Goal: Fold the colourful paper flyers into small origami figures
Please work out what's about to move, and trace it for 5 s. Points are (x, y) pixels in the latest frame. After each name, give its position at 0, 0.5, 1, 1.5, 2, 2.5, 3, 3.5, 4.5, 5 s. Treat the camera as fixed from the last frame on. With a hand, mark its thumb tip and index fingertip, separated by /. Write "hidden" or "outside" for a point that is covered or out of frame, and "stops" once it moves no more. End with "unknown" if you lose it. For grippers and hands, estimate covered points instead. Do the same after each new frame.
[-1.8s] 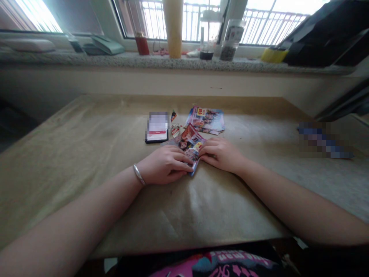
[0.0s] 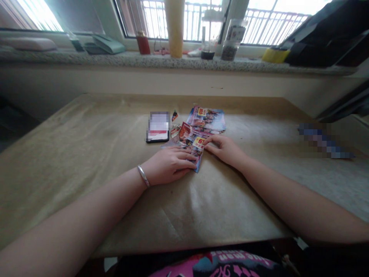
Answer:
colourful folded paper flyer: (193, 145) (192, 142) (191, 142) (192, 142) (193, 141) (193, 141) (199, 141) (199, 141) (194, 150) (192, 146)
left hand: (190, 171)/(199, 169) (190, 167)/(197, 161) (189, 167)/(198, 159) (189, 167)/(198, 159) (190, 167)/(198, 159) (190, 168)/(198, 159) (190, 167)/(201, 156) (190, 168)/(202, 158) (192, 167)/(197, 134) (191, 157)/(193, 130)
right hand: (204, 147)/(203, 146) (203, 146)/(202, 147) (200, 148)/(199, 148) (206, 138)/(207, 138) (205, 136)/(211, 139) (203, 144)/(204, 144) (209, 140)/(210, 140) (208, 145)/(205, 142) (200, 149)/(199, 148) (200, 147)/(203, 149)

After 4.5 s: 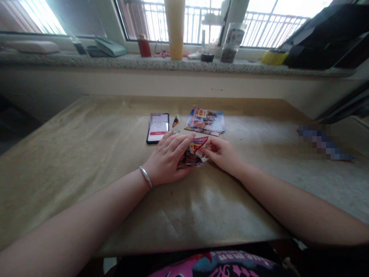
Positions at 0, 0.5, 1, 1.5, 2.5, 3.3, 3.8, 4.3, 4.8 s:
colourful folded paper flyer: (194, 152) (192, 148) (191, 147) (192, 148) (195, 144) (194, 148) stops
left hand: (192, 167)/(197, 136) (191, 158)/(193, 132) (192, 154)/(193, 139) (192, 153)/(192, 145) (188, 150)/(188, 151) (189, 150)/(188, 153) (192, 152)/(187, 155) (193, 154)/(190, 157) (191, 155)/(190, 158)
right hand: (200, 150)/(199, 149) (200, 148)/(203, 150) (196, 155)/(197, 151) (198, 150)/(195, 151) (203, 150)/(199, 152) (203, 150)/(201, 151) (199, 154)/(198, 154) (198, 154)/(198, 156) (199, 156)/(197, 157)

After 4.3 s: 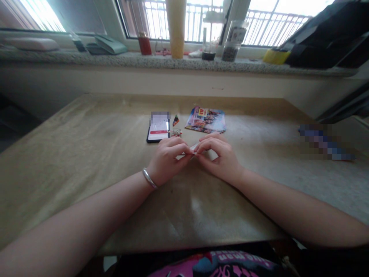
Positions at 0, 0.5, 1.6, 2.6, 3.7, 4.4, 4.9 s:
colourful folded paper flyer: (194, 151) (194, 149) (195, 149) (194, 147) (195, 143) (194, 151) (195, 153)
left hand: (193, 153)/(190, 157) (192, 154)/(190, 157) (191, 156)/(187, 160) (183, 150)/(185, 149) (186, 156)/(191, 154) (185, 156)/(190, 149) (193, 162)/(190, 160)
right hand: (199, 154)/(198, 156) (199, 155)/(197, 156) (204, 153)/(202, 155) (206, 152)/(205, 154) (205, 146)/(201, 146) (205, 156)/(204, 158) (207, 156)/(204, 158)

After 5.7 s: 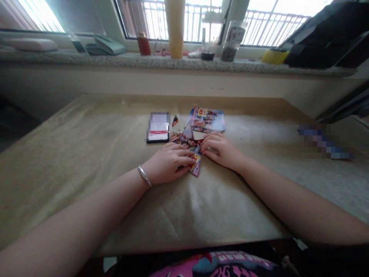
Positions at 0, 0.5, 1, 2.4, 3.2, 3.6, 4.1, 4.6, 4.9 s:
colourful folded paper flyer: (193, 150) (192, 148) (193, 147) (194, 145) (195, 157) (193, 157) (192, 161) (193, 157) (193, 154)
left hand: (191, 168)/(197, 164) (193, 168)/(196, 164) (193, 168)/(196, 165) (191, 168)/(202, 162) (191, 169)/(197, 141) (193, 172)/(197, 139) (194, 180)/(199, 139) (196, 180)/(197, 134) (198, 176)/(195, 131)
right hand: (203, 151)/(202, 153) (203, 151)/(203, 153) (204, 145)/(204, 144) (207, 140)/(208, 140) (210, 143)/(207, 146) (206, 144)/(205, 146) (205, 148)/(201, 149) (203, 149)/(203, 133) (197, 152)/(202, 150)

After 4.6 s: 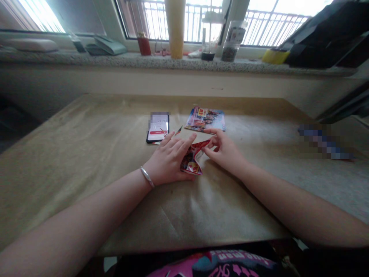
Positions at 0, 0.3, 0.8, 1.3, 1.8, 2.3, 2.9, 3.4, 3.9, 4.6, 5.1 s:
colourful folded paper flyer: (193, 157) (193, 155) (194, 153) (198, 151) (198, 151) (194, 156) (191, 150) (191, 146) (192, 145) (193, 145) (195, 143)
left hand: (197, 180)/(197, 134) (198, 176)/(196, 132) (191, 164)/(195, 130) (193, 165)/(197, 154) (192, 166)/(197, 159) (196, 173)/(196, 136) (194, 161)/(192, 131) (195, 157)/(191, 136) (189, 154)/(193, 135) (194, 154)/(192, 142) (192, 148)/(193, 145)
right hand: (203, 149)/(203, 133) (197, 153)/(202, 150) (202, 147)/(204, 148) (201, 147)/(206, 147) (200, 150)/(206, 149) (201, 152)/(202, 150) (203, 147)/(200, 147) (202, 153)/(194, 148) (204, 148)/(195, 142) (204, 149)/(197, 144) (204, 148)/(199, 144)

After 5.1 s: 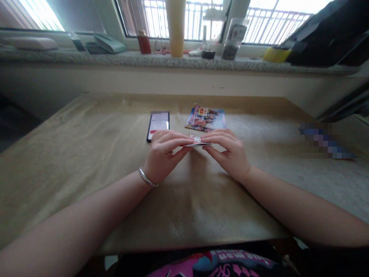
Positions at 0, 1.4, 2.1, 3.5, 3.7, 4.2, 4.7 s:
left hand: (192, 146)/(194, 144) (190, 145)/(190, 148) (193, 149)/(192, 151) (194, 152)/(190, 155) (195, 152)/(192, 155) (196, 154)/(192, 158) (194, 154)/(189, 158)
right hand: (204, 147)/(200, 143) (204, 147)/(204, 148) (203, 150)/(201, 152) (201, 152)/(199, 154) (200, 153)/(199, 155) (202, 154)/(198, 156) (205, 150)/(203, 152)

